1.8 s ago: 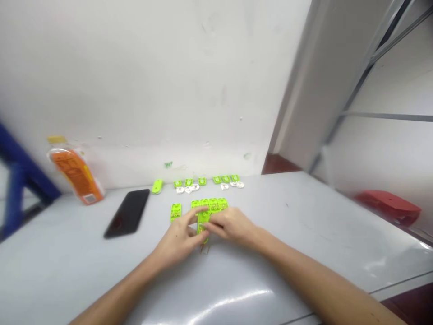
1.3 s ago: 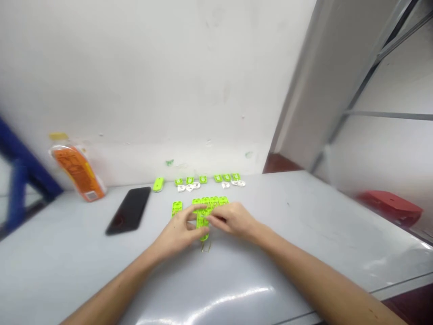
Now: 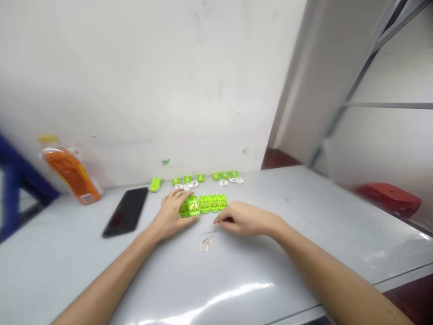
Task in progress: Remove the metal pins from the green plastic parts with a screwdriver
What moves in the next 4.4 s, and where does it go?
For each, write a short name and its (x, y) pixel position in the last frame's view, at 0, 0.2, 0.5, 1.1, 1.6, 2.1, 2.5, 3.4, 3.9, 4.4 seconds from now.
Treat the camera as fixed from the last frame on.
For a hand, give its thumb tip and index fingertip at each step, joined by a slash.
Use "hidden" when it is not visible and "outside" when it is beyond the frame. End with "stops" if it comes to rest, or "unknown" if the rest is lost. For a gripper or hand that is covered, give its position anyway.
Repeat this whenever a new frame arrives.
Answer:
small metal screwdriver: (215, 224) (210, 207) (211, 208) (209, 211) (208, 212) hidden hidden hidden hidden (207, 216)
green plastic part: (194, 206) (192, 204) (194, 211) (194, 213) (192, 213) (200, 220) stops
left hand: (197, 216)/(196, 193) (199, 216)/(194, 190) (203, 223)/(198, 195) (201, 215)/(198, 197) (201, 215)/(197, 195) (207, 226)/(207, 204) (209, 228)/(208, 205) (208, 225)/(207, 205) stops
right hand: (223, 224)/(218, 232) (220, 210)/(211, 209) (218, 210)/(211, 213) (217, 213)/(211, 219) (218, 212)/(209, 214) (206, 222)/(215, 227) (207, 222)/(218, 229) (207, 218)/(215, 225) (207, 221)/(216, 226) (207, 215)/(215, 220)

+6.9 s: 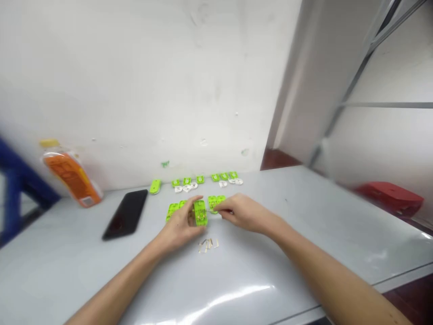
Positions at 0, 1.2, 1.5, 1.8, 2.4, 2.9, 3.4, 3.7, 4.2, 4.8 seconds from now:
small metal screwdriver: (215, 211) (210, 218) (210, 217) (211, 216) (211, 213) (217, 232) (224, 204) (222, 199) (216, 207) hidden
green plastic part: (212, 203) (212, 203) (212, 203) (212, 203) (212, 203) (212, 203) (215, 203) (208, 202) (201, 210) (200, 212)
left hand: (205, 226)/(203, 198) (207, 225)/(204, 202) (209, 230)/(209, 204) (209, 229)/(207, 202) (207, 223)/(206, 201) (208, 209)/(206, 195) (217, 215)/(216, 193) (210, 215)/(209, 190) (206, 222)/(203, 195) (205, 215)/(203, 198)
right hand: (225, 212)/(225, 222) (215, 222)/(211, 224) (205, 226)/(221, 230) (206, 222)/(220, 229) (213, 211)/(227, 219) (224, 236)/(232, 240) (233, 207)/(241, 216) (230, 202)/(224, 203) (224, 209)/(216, 214) unknown

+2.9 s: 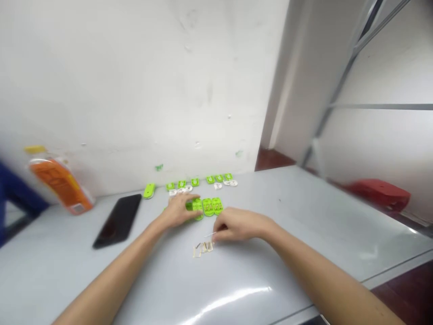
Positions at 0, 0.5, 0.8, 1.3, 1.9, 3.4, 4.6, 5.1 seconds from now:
small metal screwdriver: (210, 236) (217, 206) (215, 202) (209, 210) hidden (205, 220) (212, 221) (216, 228)
green plastic part: (208, 207) (208, 206) (200, 206) (192, 214) (192, 216) (195, 221) (199, 208) (206, 208)
left hand: (202, 212)/(200, 197) (211, 217)/(210, 195) (203, 218)/(203, 193) (199, 226)/(196, 198) (198, 219)/(196, 201) (202, 224)/(199, 204) (206, 216)/(202, 199) (212, 210)/(208, 199)
right hand: (217, 239)/(225, 243) (227, 209)/(234, 218) (224, 204)/(217, 205) (217, 212)/(209, 217) unknown

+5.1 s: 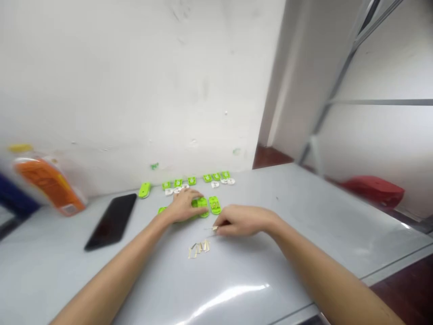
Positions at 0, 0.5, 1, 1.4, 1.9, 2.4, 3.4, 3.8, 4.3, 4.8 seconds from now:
small metal screwdriver: (212, 227) (219, 215) (202, 212) (201, 216) (199, 217) hidden hidden (205, 233) (211, 224) (216, 216)
green plastic part: (214, 205) (213, 200) (187, 213) (185, 217) (186, 219) (192, 223) (199, 223) (201, 223) (211, 202) (212, 206)
left hand: (209, 209)/(205, 197) (215, 210)/(213, 188) (195, 226)/(192, 198) (194, 220)/(193, 201) (193, 221)/(191, 200) (199, 228)/(196, 204) (186, 221)/(198, 212) (191, 226)/(203, 217) (215, 204)/(212, 191) (211, 203)/(207, 192)
right hand: (222, 233)/(231, 239) (229, 214)/(226, 223) (212, 213)/(207, 220) (210, 218)/(204, 223) (209, 216)/(199, 218) (198, 224)/(205, 228) unknown

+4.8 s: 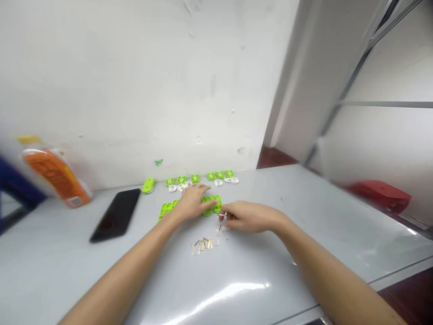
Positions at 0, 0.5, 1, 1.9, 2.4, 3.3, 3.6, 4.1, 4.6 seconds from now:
small metal screwdriver: (221, 215) (214, 209) (216, 206) (219, 201) stops
green plastic part: (165, 211) (163, 213) (165, 213) (165, 211) (192, 228) (191, 223) (191, 222) (184, 215) (180, 215)
left hand: (215, 201)/(211, 190) (166, 224)/(171, 198) (169, 223)/(171, 199) (172, 222)/(172, 197) (201, 246)/(199, 207) (198, 229)/(195, 203) (199, 229)/(196, 203) (193, 218)/(188, 196) (186, 211)/(183, 195)
right hand: (228, 226)/(220, 225) (218, 211)/(225, 221) (224, 198)/(228, 203) (221, 230)/(222, 231) (204, 214)/(202, 212) (200, 217)/(199, 219) (199, 218)/(199, 220) (205, 212)/(207, 213) (219, 233)/(218, 237)

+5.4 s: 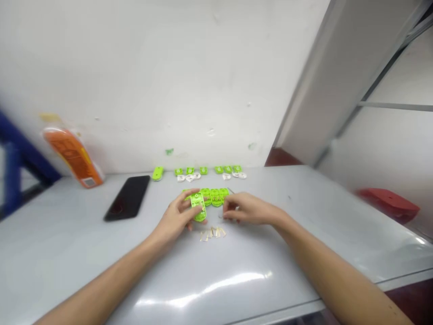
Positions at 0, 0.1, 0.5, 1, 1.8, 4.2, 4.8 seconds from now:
small metal screwdriver: (232, 191) hidden hidden hidden hidden (215, 207) (213, 205)
green plastic part: (198, 208) (201, 211) (206, 213) (209, 214) (210, 215) (203, 212) (201, 209)
left hand: (204, 205)/(201, 190) (206, 207)/(203, 193) (208, 214)/(209, 193) (210, 219)/(210, 193) (211, 219)/(211, 195) (202, 212)/(203, 195) (200, 211)/(199, 191)
right hand: (226, 217)/(225, 218) (224, 213)/(223, 212) (220, 206)/(213, 209) (216, 206)/(213, 209) (212, 210)/(212, 210) (228, 202)/(219, 183) (225, 200)/(218, 187)

